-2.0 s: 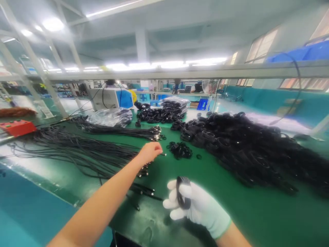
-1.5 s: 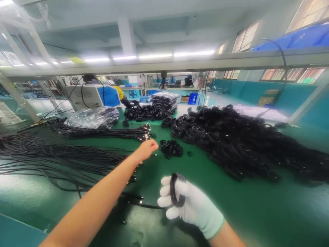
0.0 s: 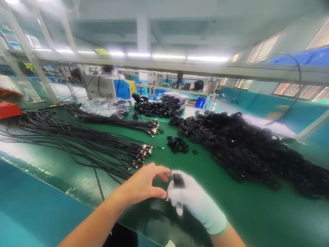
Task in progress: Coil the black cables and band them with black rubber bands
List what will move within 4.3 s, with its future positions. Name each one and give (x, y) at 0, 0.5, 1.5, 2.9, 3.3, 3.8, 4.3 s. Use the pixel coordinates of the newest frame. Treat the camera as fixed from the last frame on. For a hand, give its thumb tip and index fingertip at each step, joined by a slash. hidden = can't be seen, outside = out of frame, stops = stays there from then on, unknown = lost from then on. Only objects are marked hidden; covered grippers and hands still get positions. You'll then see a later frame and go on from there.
black cable: (178, 182) (172, 184) (181, 190) (167, 179) (167, 183) (166, 182) (169, 187)
left hand: (164, 197)/(172, 176) (170, 197)/(170, 190) (174, 183)/(186, 174) (168, 185)/(164, 187) (162, 179)/(164, 182) (159, 176)/(168, 174) (161, 184)/(170, 174)
right hand: (170, 194)/(166, 179) (167, 194)/(168, 170) (183, 203)/(161, 195) (163, 199)/(160, 175) (164, 195)/(160, 179) (164, 195)/(160, 176) (172, 182)/(158, 187)

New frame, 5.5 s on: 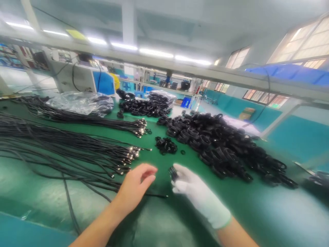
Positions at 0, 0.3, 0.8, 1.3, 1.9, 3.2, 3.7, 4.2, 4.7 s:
black cable: (174, 174) (161, 185) (189, 153) (208, 133) hidden hidden hidden hidden hidden
black cable: (152, 196) (152, 196) (152, 196) (152, 196) (130, 203) (49, 232) (156, 194) (166, 186) (170, 188)
left hand: (154, 176)/(158, 171) (157, 181)/(164, 174) (150, 170)/(154, 161) (153, 172)/(155, 172) (122, 209)/(129, 205) (97, 153)/(101, 156) (142, 174)/(148, 171) (168, 173)/(169, 179) (147, 196)/(149, 199)
right hand: (176, 183)/(175, 165) (164, 197)/(158, 179) (187, 158)/(188, 147) (208, 130)/(210, 129) (156, 182)/(158, 169) (160, 176)/(155, 176) (154, 209)/(140, 227) (159, 200)/(142, 209) (200, 155)/(197, 160)

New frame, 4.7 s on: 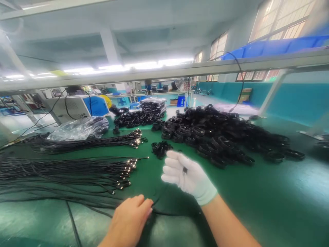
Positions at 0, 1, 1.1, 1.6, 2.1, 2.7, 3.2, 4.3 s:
black cable: (163, 192) (169, 188) (169, 185) (157, 217) (163, 196) (155, 207) (157, 201) (158, 199)
left hand: (145, 206)/(149, 209) (141, 193)/(144, 198) (142, 204)/(145, 210) (151, 190)/(152, 191) (137, 208)/(139, 214) (145, 211)/(139, 212) (135, 190)/(138, 198) (136, 198)/(139, 206)
right hand: (180, 154)/(179, 160) (166, 169)/(162, 174) (166, 166)/(164, 171) (151, 213)/(129, 215) (156, 180)/(144, 175) (144, 200)/(136, 195) (148, 192)/(139, 187) (151, 186)/(143, 179)

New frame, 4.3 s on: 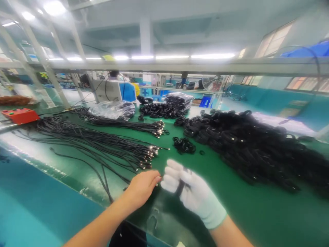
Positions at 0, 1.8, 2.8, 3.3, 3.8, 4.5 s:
black cable: (181, 186) (178, 206) outside (224, 241) (187, 218) (179, 217)
left hand: (160, 178)/(161, 186) (175, 185)/(170, 185) unknown
right hand: (182, 172)/(172, 164) (178, 198)/(168, 198) outside (238, 235)/(199, 234) (181, 192)/(165, 194) (178, 204)/(158, 192)

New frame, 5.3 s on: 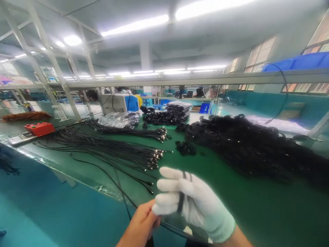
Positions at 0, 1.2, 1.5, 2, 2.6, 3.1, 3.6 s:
black cable: (182, 195) (175, 216) outside (181, 209) (174, 231) (177, 240) (173, 229)
right hand: (180, 184)/(167, 178) (168, 209)/(158, 199) (167, 245)/(158, 243) (180, 193)/(171, 184) (170, 220)/(161, 217) (170, 222)/(160, 230) (169, 219)/(158, 232)

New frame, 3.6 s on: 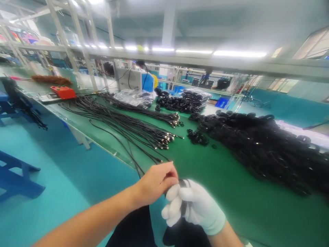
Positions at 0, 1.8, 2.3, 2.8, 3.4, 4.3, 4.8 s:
black cable: (184, 199) (183, 201) (178, 195) (182, 183) (188, 174) (196, 169) (206, 156)
left hand: (176, 179)/(176, 183) (175, 193)/(187, 186) (173, 185)/(185, 185) (176, 172)/(187, 176) (182, 166)/(185, 161) (180, 154)/(177, 153) (184, 126)/(182, 123)
right hand: (182, 190)/(169, 198) (178, 170)/(176, 193) unknown

